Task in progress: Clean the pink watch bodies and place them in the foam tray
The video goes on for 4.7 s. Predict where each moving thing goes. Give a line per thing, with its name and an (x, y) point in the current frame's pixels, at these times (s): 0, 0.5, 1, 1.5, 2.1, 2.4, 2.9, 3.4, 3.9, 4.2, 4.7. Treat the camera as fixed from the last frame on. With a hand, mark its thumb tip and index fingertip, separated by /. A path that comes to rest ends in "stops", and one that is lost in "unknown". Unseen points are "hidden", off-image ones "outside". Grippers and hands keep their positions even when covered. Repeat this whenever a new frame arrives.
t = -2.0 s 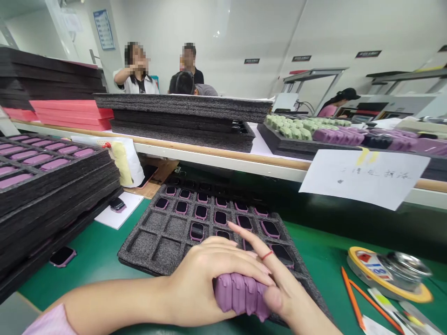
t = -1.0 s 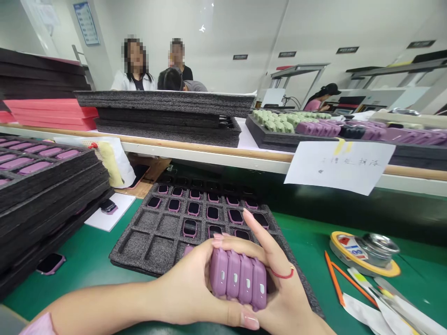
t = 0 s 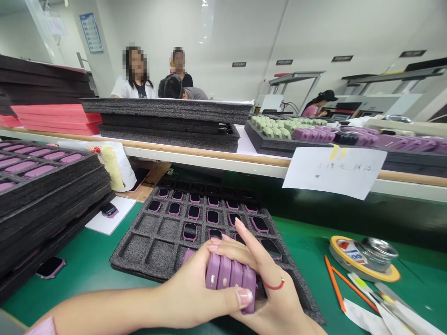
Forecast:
stack of pink watch bodies: (231, 278) (226, 274) (216, 258) (219, 267) (225, 273) (227, 273) stops
orange plastic pry stick: (335, 283) (335, 283) (334, 274) outside (297, 302) (290, 307) (295, 317) (293, 307) (296, 310) (287, 330) (299, 324)
left hand: (253, 300)/(242, 257) (255, 318)/(234, 253) (240, 277)/(229, 245) (241, 296)/(231, 256) (244, 309)/(234, 263) (246, 309)/(236, 266) (246, 307)/(234, 266) (248, 308)/(236, 266) (247, 307)/(236, 266) (246, 305)/(236, 267) (248, 311)/(237, 266)
right hand: (214, 287)/(235, 226) (214, 300)/(225, 226) (320, 251)/(323, 251) (408, 231)/(399, 236) (253, 288)/(249, 293) (251, 290)/(246, 298) (252, 293)/(248, 302) (253, 291)/(248, 298) (254, 290)/(250, 299) (245, 290)/(245, 305) (253, 293)/(249, 304)

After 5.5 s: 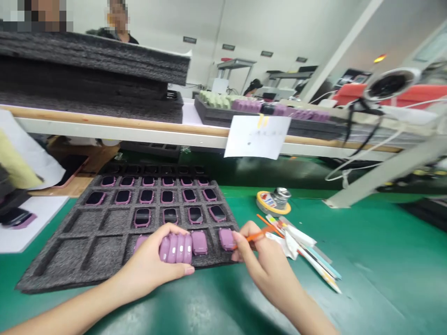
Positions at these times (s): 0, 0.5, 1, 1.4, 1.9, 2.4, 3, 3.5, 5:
stack of pink watch bodies: (176, 248) (176, 247) (180, 252) (181, 252) (181, 254) (181, 252) (180, 252) (178, 251) (177, 260)
orange plastic pry stick: (256, 237) (251, 248) stops
rolled white wipe: (300, 236) (301, 231) (203, 266) (195, 263) (195, 266) (205, 259) (204, 248) (257, 247) (257, 247)
left hand: (194, 269)/(185, 238) (193, 266)/(185, 238) (197, 280)/(187, 242) (197, 279)/(189, 244) (199, 278)/(190, 244) (199, 278)/(189, 243) (198, 277)/(188, 243) (194, 273)/(186, 240) (199, 298)/(187, 246)
right hand: (235, 234)/(238, 253) (293, 224)/(298, 228) (200, 263)/(191, 265) (196, 255)/(188, 258) (195, 255)/(187, 259) (201, 256)/(197, 260) (200, 247)/(193, 249) (268, 228)/(262, 231) (255, 202)/(257, 212)

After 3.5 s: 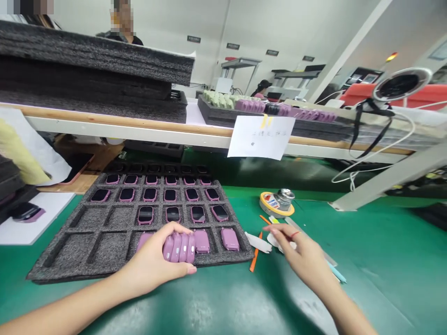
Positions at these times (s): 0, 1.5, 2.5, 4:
stack of pink watch bodies: (180, 248) (179, 257) (166, 270) (166, 276)
left hand: (195, 269)/(187, 238) (199, 293)/(188, 243) (195, 305)/(181, 234) (190, 293)/(184, 251)
right hand: (270, 228)/(264, 231) (257, 202)/(259, 212) (155, 285)/(168, 209) (163, 301)/(151, 231)

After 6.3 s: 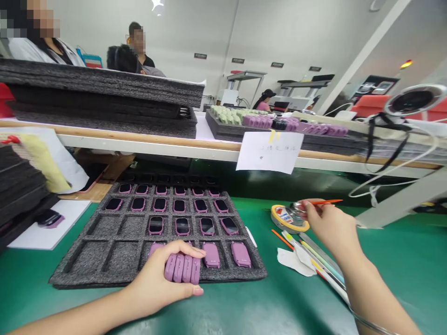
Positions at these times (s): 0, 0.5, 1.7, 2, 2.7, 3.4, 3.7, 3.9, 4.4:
orange plastic pry stick: (321, 203) (240, 259) (239, 258) (236, 260) (235, 251) (236, 252) (235, 250) stops
left hand: (200, 291)/(196, 259) (206, 298)/(198, 259) (206, 294)/(196, 258) (204, 295)/(195, 258) (204, 299)/(196, 260) stops
right hand: (294, 194)/(296, 201) (212, 262)/(207, 270) (211, 255)/(206, 263) (210, 258)/(205, 266) (210, 250)/(208, 265) stops

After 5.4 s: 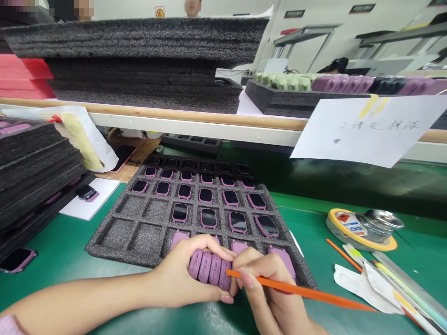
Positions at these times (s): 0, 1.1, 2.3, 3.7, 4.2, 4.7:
orange plastic pry stick: (299, 290) hidden (366, 288) stops
rolled white wipe: (296, 244) (296, 244) (249, 275) (252, 272) (327, 286) (327, 286)
crumpled white cloth: (365, 287) (365, 287) (365, 287) (365, 287) (365, 287) (377, 266)
left hand: (236, 310)/(228, 262) (231, 303)/(224, 260) (233, 310)/(227, 262) (231, 317)/(233, 248) (227, 301)/(228, 256) (230, 312)/(229, 259)
right hand: (246, 273)/(242, 287) (306, 238)/(313, 244) (244, 268)/(236, 272) (250, 262)/(243, 267) (345, 246)/(342, 255) (371, 260)/(373, 272)

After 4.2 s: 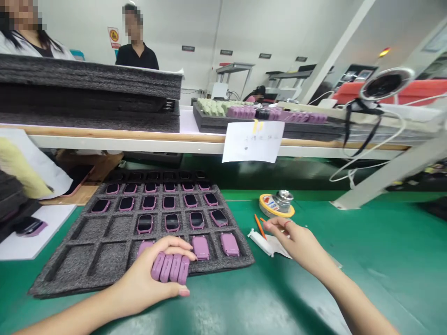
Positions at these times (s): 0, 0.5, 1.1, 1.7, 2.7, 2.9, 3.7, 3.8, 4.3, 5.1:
stack of pink watch bodies: (170, 268) (173, 268) (174, 270) (169, 287) (151, 303) (161, 293) (165, 291) (169, 281) (169, 266) (168, 267)
crumpled white cloth: (279, 246) (282, 231) (177, 251) (256, 223) (269, 252) stops
left hand: (190, 291)/(190, 252) (192, 298)/(189, 254) (193, 300)/(191, 241) (194, 328)/(192, 247) (182, 318)/(175, 271) (188, 324)/(179, 267) (170, 324)/(183, 263) (182, 309)/(172, 245) (187, 316)/(177, 230) (187, 314)/(172, 230)
right hand: (268, 222)/(270, 229) (283, 228)/(286, 236) (197, 242)/(194, 251) (257, 213)/(260, 221) (169, 272)/(146, 228) outside/(159, 225) (141, 323)/(160, 214) (148, 303)/(169, 207) (152, 281)/(165, 210) (149, 287)/(159, 214)

